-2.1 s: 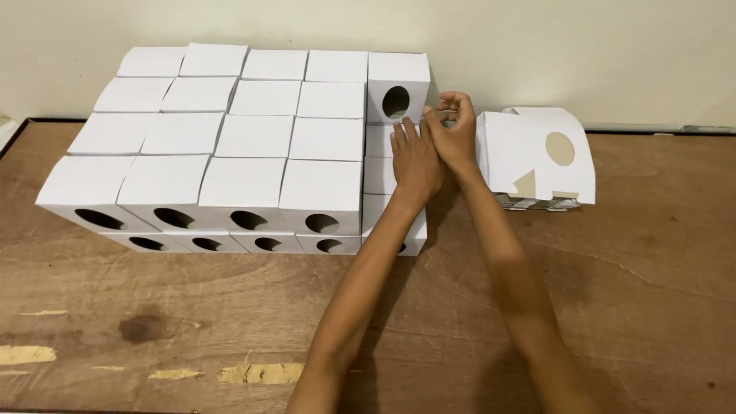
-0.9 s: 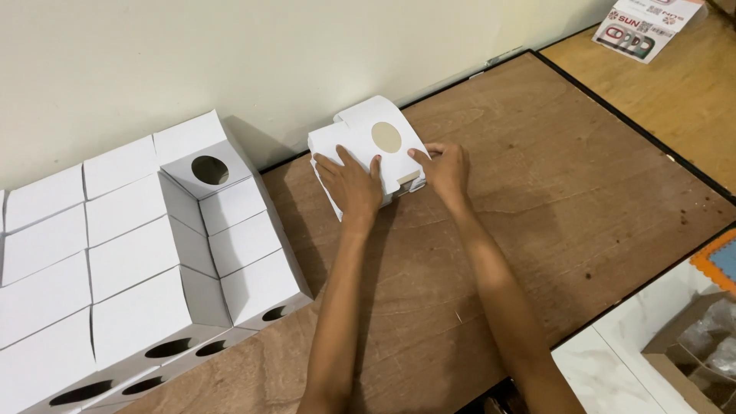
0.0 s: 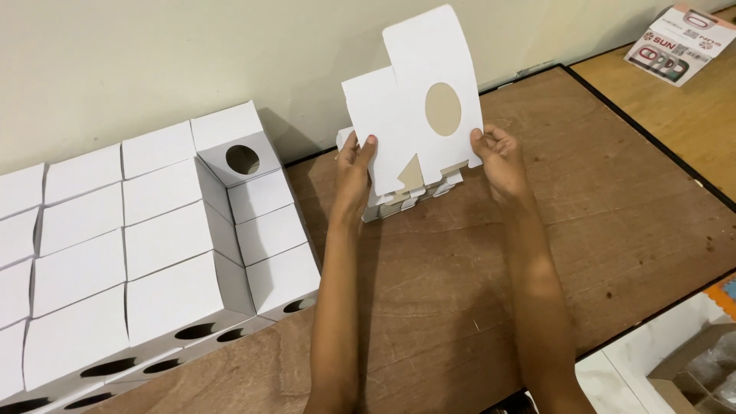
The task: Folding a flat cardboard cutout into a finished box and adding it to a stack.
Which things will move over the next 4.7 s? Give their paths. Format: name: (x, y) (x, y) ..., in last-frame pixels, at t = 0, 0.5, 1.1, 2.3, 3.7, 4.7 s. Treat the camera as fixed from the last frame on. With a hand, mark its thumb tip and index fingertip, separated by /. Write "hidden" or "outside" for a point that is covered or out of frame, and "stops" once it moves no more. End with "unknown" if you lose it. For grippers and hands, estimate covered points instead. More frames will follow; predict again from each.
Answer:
white cardboard box cutout with oval window: (414, 115) (431, 112) (401, 188) (300, 282) (282, 312) (286, 281)
left hand: (373, 136)/(367, 121) (389, 143)/(399, 121) (395, 271)/(408, 235) (246, 371)/(235, 306) (124, 338)/(161, 275) (140, 356)/(144, 276)
right hand: (471, 126)/(465, 129) (437, 144)/(462, 103) (383, 262)/(395, 158) (320, 325)/(325, 247) (359, 239)/(348, 200) (383, 209)/(417, 237)

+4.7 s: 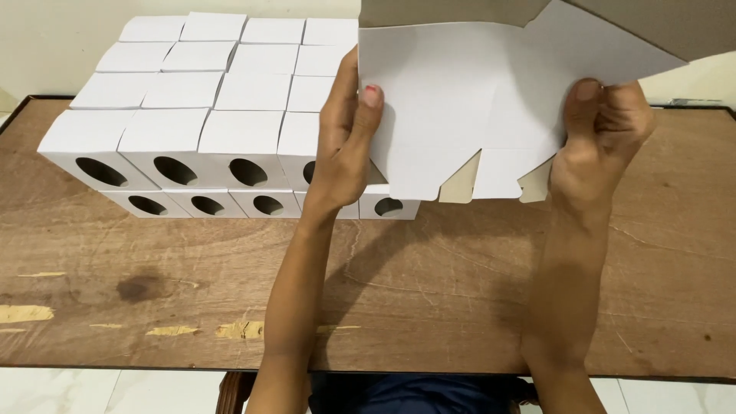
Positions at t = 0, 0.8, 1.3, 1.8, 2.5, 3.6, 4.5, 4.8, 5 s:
white cardboard box cutout with oval window: (483, 98) (472, 74) (476, 62) (485, 71) (476, 95) (477, 126) (499, 122) stops
left hand: (374, 87)/(387, 41) (351, 79)/(369, 47) (364, 87)/(364, 50) (364, 85)/(390, 58) (352, 88)/(355, 51) (359, 89)/(352, 125) (500, 187)/(404, 46) (481, 158)/(410, 40) (484, 169)/(417, 38)
right hand: (586, 77)/(593, 126) (569, 92)/(568, 43) (559, 99)/(572, 60) (585, 85)/(583, 127) (588, 102)/(588, 45) (602, 89)/(599, 123) (584, 113)/(555, 56) (583, 105)/(535, 62) (592, 95)/(548, 52)

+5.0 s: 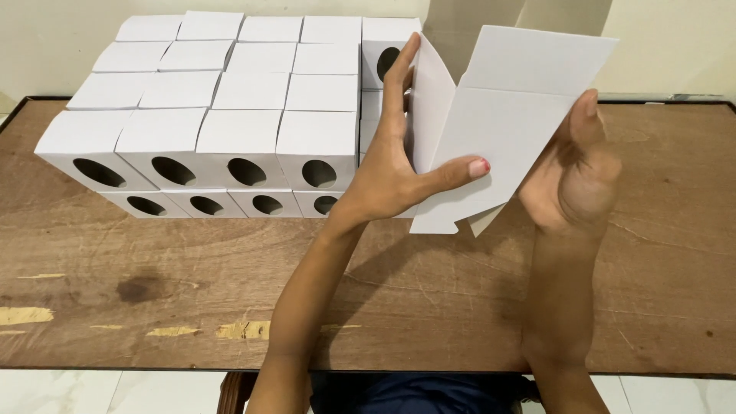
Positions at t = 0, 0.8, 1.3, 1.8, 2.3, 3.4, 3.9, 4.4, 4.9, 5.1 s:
white cardboard box cutout with oval window: (492, 121) (517, 149) (431, 101) (449, 102) (532, 72) (404, 60) (518, 58) (510, 71) (506, 73) (519, 74)
left hand: (483, 166)/(414, 35) (488, 205)/(462, 63) (408, 102)/(405, 52) (412, 87)/(433, 76) (444, 132)/(455, 56) (394, 95)/(381, 92) (450, 109)/(394, 68) (470, 136)/(478, 126) (466, 139)/(466, 146) (463, 143)/(448, 148)
right hand: (590, 91)/(546, 48) (617, 94)/(626, 128) (474, 185)/(508, 101) (458, 178)/(511, 96) (568, 102)/(631, 49) (433, 137)/(449, 127) (514, 104)/(496, 118) (537, 146)/(505, 144) (502, 125)/(503, 137) (529, 130)/(511, 150)

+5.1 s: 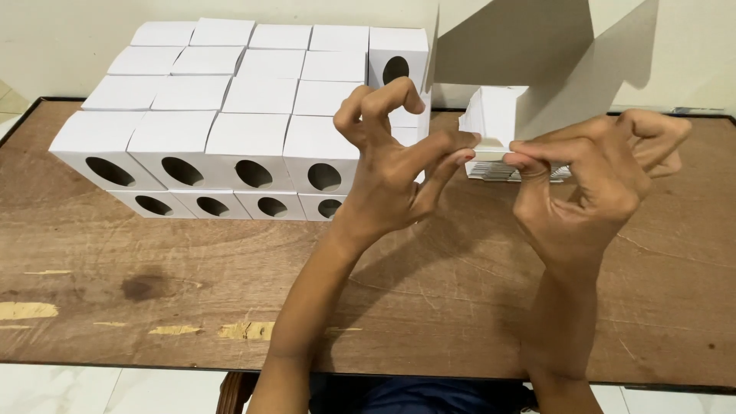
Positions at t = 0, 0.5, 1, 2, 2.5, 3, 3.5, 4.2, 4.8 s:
white cardboard box cutout with oval window: (523, 80) (526, 92) (499, 124) (502, 84) (521, 93) (519, 83) (539, 104) (535, 101) (520, 94)
left hand: (468, 146)/(453, 151) (456, 145)/(433, 167) (441, 158)/(415, 171) (477, 135)/(485, 103) (511, 161)/(493, 117) (495, 155)/(481, 139) (504, 192)/(496, 174) (494, 181)/(476, 163) (474, 184)/(447, 157)
right hand: (532, 135)/(515, 154) (547, 135)/(528, 152) (542, 177)/(530, 148) (496, 212)/(529, 134) (547, 137)/(665, 108) (496, 156)/(497, 153) (508, 184)/(506, 187) (497, 175)/(509, 180) (479, 183)/(500, 188)

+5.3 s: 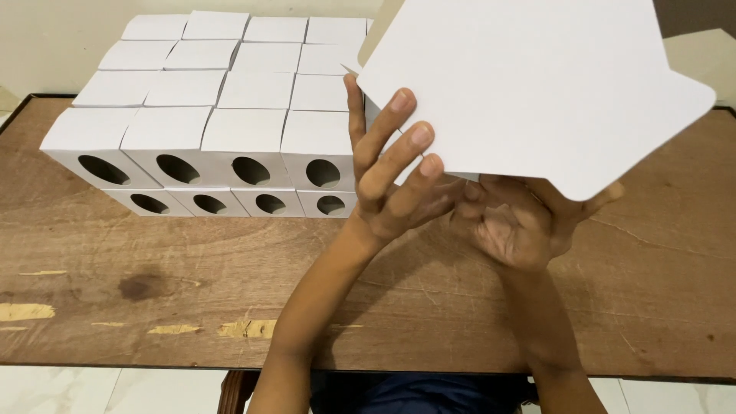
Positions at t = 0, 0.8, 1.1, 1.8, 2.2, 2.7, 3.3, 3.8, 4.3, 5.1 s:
white cardboard box cutout with oval window: (517, 92) (497, 76) (513, 88) (495, 127) (476, 116) (470, 108) (464, 96) (457, 100) (451, 95) (448, 85)
left hand: (476, 184)/(436, 162) (467, 169)/(408, 118) (448, 166)/(406, 88) (435, 129)/(451, 88) (429, 129)/(456, 103) (436, 124)/(467, 106) (423, 102)/(448, 81) (413, 99)/(438, 81) (414, 97)/(434, 71) (404, 98)/(421, 66)
right hand: (484, 184)/(495, 182) (462, 179)/(466, 176) (588, 130)/(699, 102) (544, 123)/(547, 117) (524, 121)/(562, 72) (523, 100)/(538, 105) (521, 93)/(524, 90) (524, 89)/(525, 81) (507, 83)/(508, 87) (507, 91)/(507, 91)

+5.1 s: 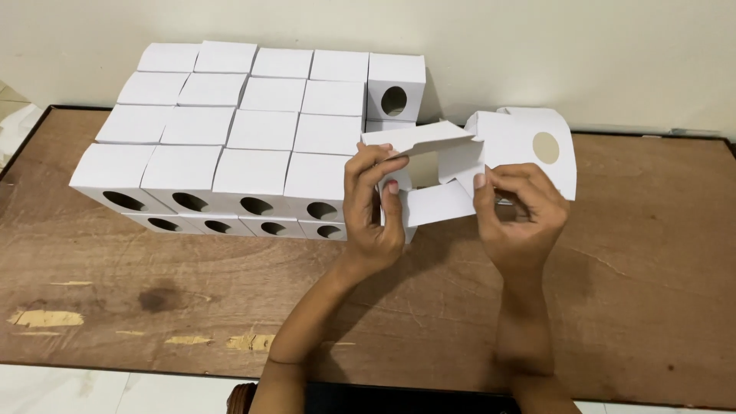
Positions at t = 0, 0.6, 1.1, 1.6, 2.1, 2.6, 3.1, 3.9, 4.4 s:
white cardboard box cutout with oval window: (428, 173) (423, 170) (416, 166) (433, 180) (444, 189) (449, 225) (436, 195) (444, 190) (457, 211)
left hand: (388, 185)/(404, 161) (383, 175)/(398, 151) (376, 172)/(392, 149) (386, 176)/(408, 157) (409, 192)/(434, 181) (421, 209)/(445, 203) (426, 191)/(382, 148) (425, 199)/(424, 196) (448, 213)/(438, 208)
right hand: (480, 177)/(480, 175) (473, 177)/(471, 181) (466, 187)/(470, 195) (473, 188)/(486, 210) (491, 181)/(504, 210) (474, 213)/(463, 169) (481, 199)/(478, 166) (481, 217)/(497, 171) (475, 207)/(493, 194)

